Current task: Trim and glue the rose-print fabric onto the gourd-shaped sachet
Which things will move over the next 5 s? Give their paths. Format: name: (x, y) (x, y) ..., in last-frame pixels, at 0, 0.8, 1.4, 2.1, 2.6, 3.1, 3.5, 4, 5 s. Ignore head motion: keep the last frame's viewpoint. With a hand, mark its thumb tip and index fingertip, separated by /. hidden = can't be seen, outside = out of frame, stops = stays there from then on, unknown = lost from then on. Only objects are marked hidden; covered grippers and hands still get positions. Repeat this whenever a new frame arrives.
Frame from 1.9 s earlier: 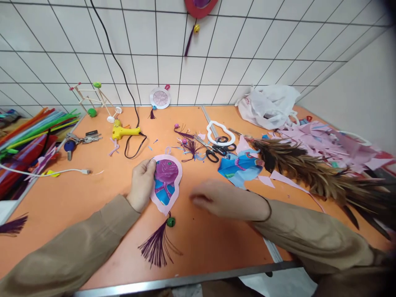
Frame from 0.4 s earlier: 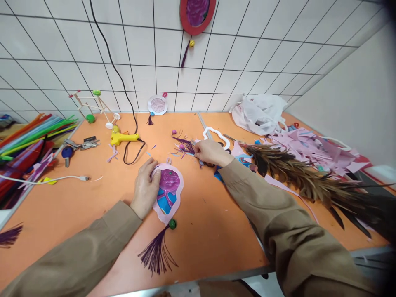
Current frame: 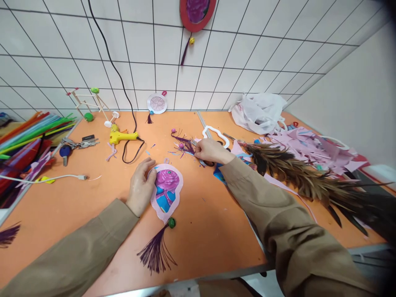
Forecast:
loose purple tassel scrap: (187, 147) (185, 144) (177, 171) (158, 156) (155, 156) (165, 165) (253, 95) hidden hidden
pink bead with purple thread: (174, 132) (174, 132) (174, 132) (174, 132) (171, 131) (168, 148) hidden hidden hidden
left hand: (155, 169)/(156, 163) (151, 166)/(154, 163) (186, 164)/(185, 168) (165, 147)/(163, 155) (161, 148)/(160, 156) (170, 156)/(169, 161) (170, 157)/(169, 155) (162, 164)/(162, 160) (164, 172)/(160, 174)
right hand: (199, 154)/(201, 156) (194, 146)/(190, 142) (182, 159)/(182, 159) (177, 145)/(178, 145) (171, 137)/(169, 136) (162, 154)/(165, 155) (257, 84)/(257, 91) (231, 111)/(229, 122) (173, 171)/(173, 173)

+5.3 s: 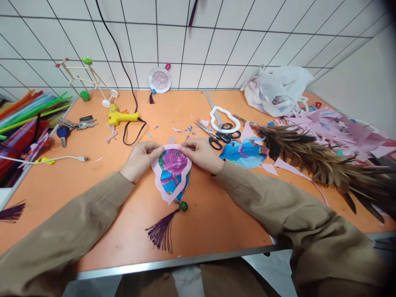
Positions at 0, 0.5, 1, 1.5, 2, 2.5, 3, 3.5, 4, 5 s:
rose-print gourd sachet with tassel: (173, 172) (174, 173) (172, 171) (171, 174) (172, 171) (172, 168) (172, 167) (172, 168) (173, 167) (173, 164)
pink gourd-shaped paper frame: (171, 173) (173, 174) (218, 178) (211, 178) stops
left hand: (168, 151)/(165, 155) (167, 152)/(164, 150) (168, 159)/(163, 148) (167, 158)/(164, 148) (166, 157)/(164, 148) (170, 158)/(164, 144) (167, 150)/(160, 157) (168, 152)/(160, 157) (149, 131)/(158, 154) (167, 152)/(158, 155)
right hand: (178, 148)/(179, 155) (185, 149)/(181, 151) (207, 150)/(206, 153) (169, 167)/(165, 168) (181, 156)/(181, 159) (181, 148)/(181, 154) (183, 150)/(184, 153) (182, 151)/(184, 155) (183, 150)/(185, 152) (185, 140)/(191, 150)

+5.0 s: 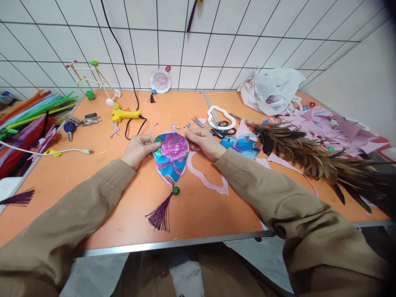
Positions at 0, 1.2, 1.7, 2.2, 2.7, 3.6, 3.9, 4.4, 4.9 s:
rose-print gourd sachet with tassel: (171, 156) (170, 154) (170, 153) (168, 150) (158, 142) (162, 142) (163, 141) stops
black-handled scissors: (209, 129) (209, 129) (209, 129) (209, 129) (209, 129) (209, 129) (207, 124) (209, 106) (202, 116)
left hand: (166, 145)/(158, 148) (158, 132)/(155, 144) (164, 142)/(161, 150) (169, 142)/(167, 144) (160, 134)/(160, 136) (161, 133)/(161, 138) (161, 132)/(161, 137) (160, 132)/(161, 136) (158, 130)/(159, 135)
right hand: (182, 133)/(188, 144) (178, 146)/(187, 149) (179, 145)/(185, 148) (178, 142)/(185, 146) (188, 137)/(189, 139) (215, 128)/(215, 130) (212, 134)/(214, 131) (216, 119)/(215, 112) (211, 143)/(202, 137)

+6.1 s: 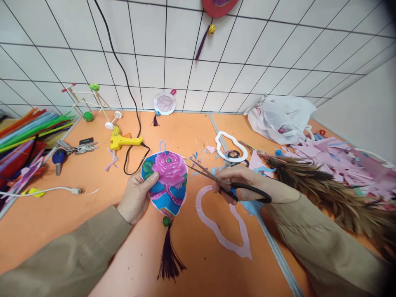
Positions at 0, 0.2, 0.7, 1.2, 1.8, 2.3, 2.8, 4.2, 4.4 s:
black-handled scissors: (224, 182) (225, 185) (227, 185) (214, 182) (204, 179) (203, 179) (205, 180) (226, 180) (228, 182)
right hand: (230, 196)/(218, 195) (238, 194)/(222, 195) (239, 195)/(222, 199) (220, 197)/(208, 193) (200, 194)/(197, 187) (200, 193)/(199, 187) (201, 193)/(203, 189) (232, 197)/(229, 195) (235, 198)/(231, 197)

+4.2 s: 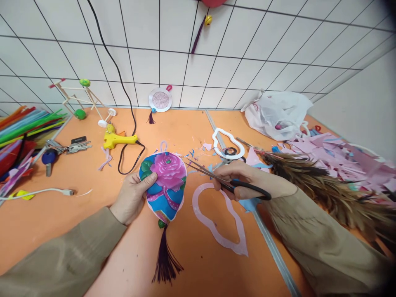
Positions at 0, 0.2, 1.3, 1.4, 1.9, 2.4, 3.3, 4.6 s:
rose-print gourd sachet with tassel: (163, 184) (164, 184) (165, 186) (164, 185) (166, 190) (168, 196) stops
black-handled scissors: (222, 181) (223, 182) (218, 173) (221, 169) (224, 181) (216, 181) (212, 183) (214, 172)
left hand: (164, 175)/(162, 176) (164, 174)/(162, 176) (163, 176)/(161, 178) (164, 175)/(162, 179) (165, 178)/(164, 181) (167, 182)/(167, 186) stops
right hand: (228, 196)/(226, 193) (231, 197)/(227, 196) (219, 187)/(214, 184) (222, 182)/(217, 181) (229, 199)/(222, 193) (219, 195)/(211, 192) (216, 201)/(204, 192) (217, 190)/(203, 180)

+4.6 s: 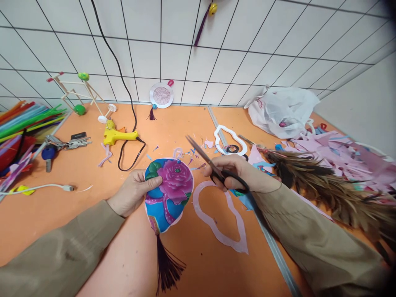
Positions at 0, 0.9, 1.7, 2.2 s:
rose-print gourd sachet with tassel: (168, 192) (167, 189) (169, 196) (167, 202)
black-handled scissors: (215, 169) (214, 168) (212, 179) (213, 178)
left hand: (167, 179)/(166, 183) (166, 176)/(165, 181) (170, 182)/(170, 187) (172, 189)/(173, 191)
right hand: (218, 188)/(203, 178) (212, 186)/(209, 181) (212, 196)/(205, 185) (214, 188)/(201, 183)

